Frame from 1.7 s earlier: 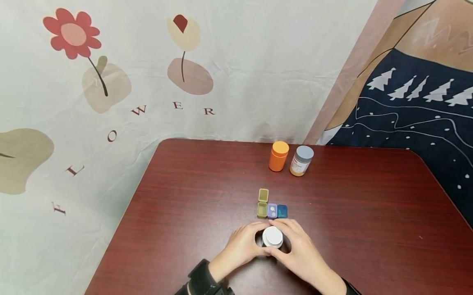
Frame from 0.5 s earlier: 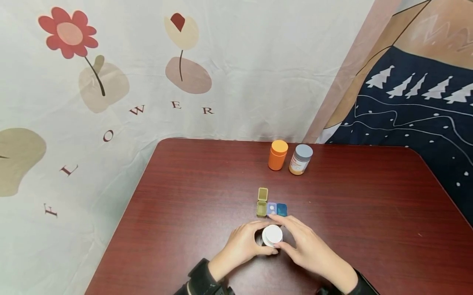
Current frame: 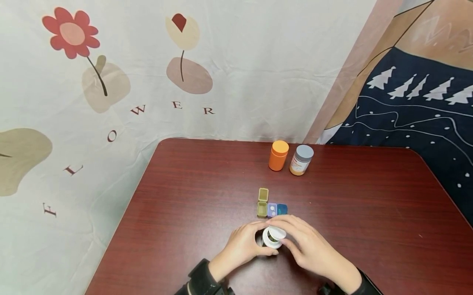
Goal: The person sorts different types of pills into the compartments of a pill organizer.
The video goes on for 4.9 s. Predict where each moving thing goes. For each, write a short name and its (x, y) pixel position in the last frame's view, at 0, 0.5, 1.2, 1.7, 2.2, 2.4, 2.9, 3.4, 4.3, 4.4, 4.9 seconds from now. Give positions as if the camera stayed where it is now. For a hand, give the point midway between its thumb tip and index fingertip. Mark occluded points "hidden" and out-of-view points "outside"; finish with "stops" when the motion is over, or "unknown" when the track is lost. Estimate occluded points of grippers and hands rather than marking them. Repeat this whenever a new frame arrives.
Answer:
white pill bottle with dark label: (271, 240) (272, 239) (272, 238) (272, 239) (273, 239) (273, 239) (273, 239) (276, 237) (280, 204) stops
white bottle cap: (276, 233) (297, 233) (324, 239) (327, 243) stops
left hand: (277, 240) (279, 243) (279, 242) (279, 243) (268, 227) (258, 209) (263, 201) (263, 205) stops
right hand: (273, 232) (296, 237) (322, 243) (326, 254) (314, 247) (301, 242) (272, 241) (273, 239) (279, 204) stops

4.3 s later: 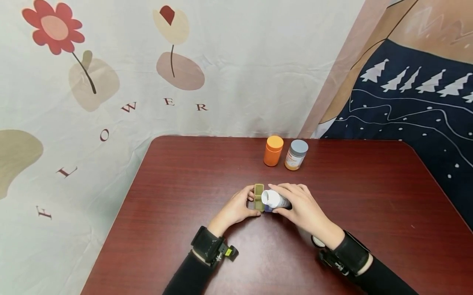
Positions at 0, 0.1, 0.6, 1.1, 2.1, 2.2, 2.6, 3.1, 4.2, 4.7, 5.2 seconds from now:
white pill bottle with dark label: (276, 200) (275, 199) (273, 200) (272, 200) (270, 200) (270, 200) (272, 198) (277, 202) (269, 232) stops
left hand: (260, 201) (260, 201) (260, 202) (260, 203) (260, 203) (261, 203) (260, 203) (261, 203) (261, 204) (261, 204) (251, 197)
right hand: (274, 200) (274, 200) (274, 203) (273, 202) (271, 201) (272, 201) (274, 198) (278, 203) (269, 234) (268, 234) (274, 233)

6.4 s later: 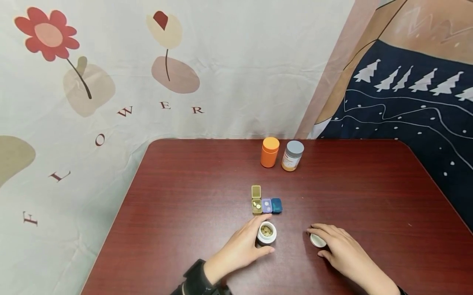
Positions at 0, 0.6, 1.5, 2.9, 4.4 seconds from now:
white bottle cap: (318, 239) (318, 240) (283, 223) (266, 232) (266, 231)
right hand: (316, 245) (317, 242) (285, 230) (265, 232) (260, 233)

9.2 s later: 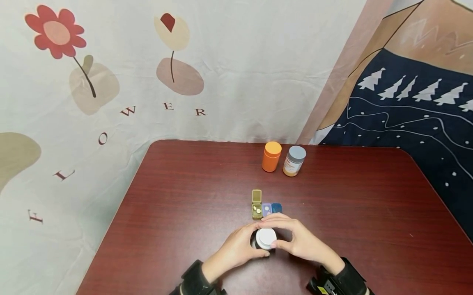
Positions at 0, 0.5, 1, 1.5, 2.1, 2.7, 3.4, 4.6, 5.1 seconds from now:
white pill bottle with dark label: (264, 242) (264, 241) (264, 241) (264, 241) (264, 242) (264, 242) (264, 241) (258, 185) (248, 167)
white bottle cap: (267, 237) (267, 236) (266, 235) (267, 236) (267, 237) (267, 237) (267, 237) (259, 174) (248, 157)
right hand: (263, 239) (265, 240) (264, 239) (266, 238) (266, 239) (265, 239) (264, 239) (258, 177) (246, 159)

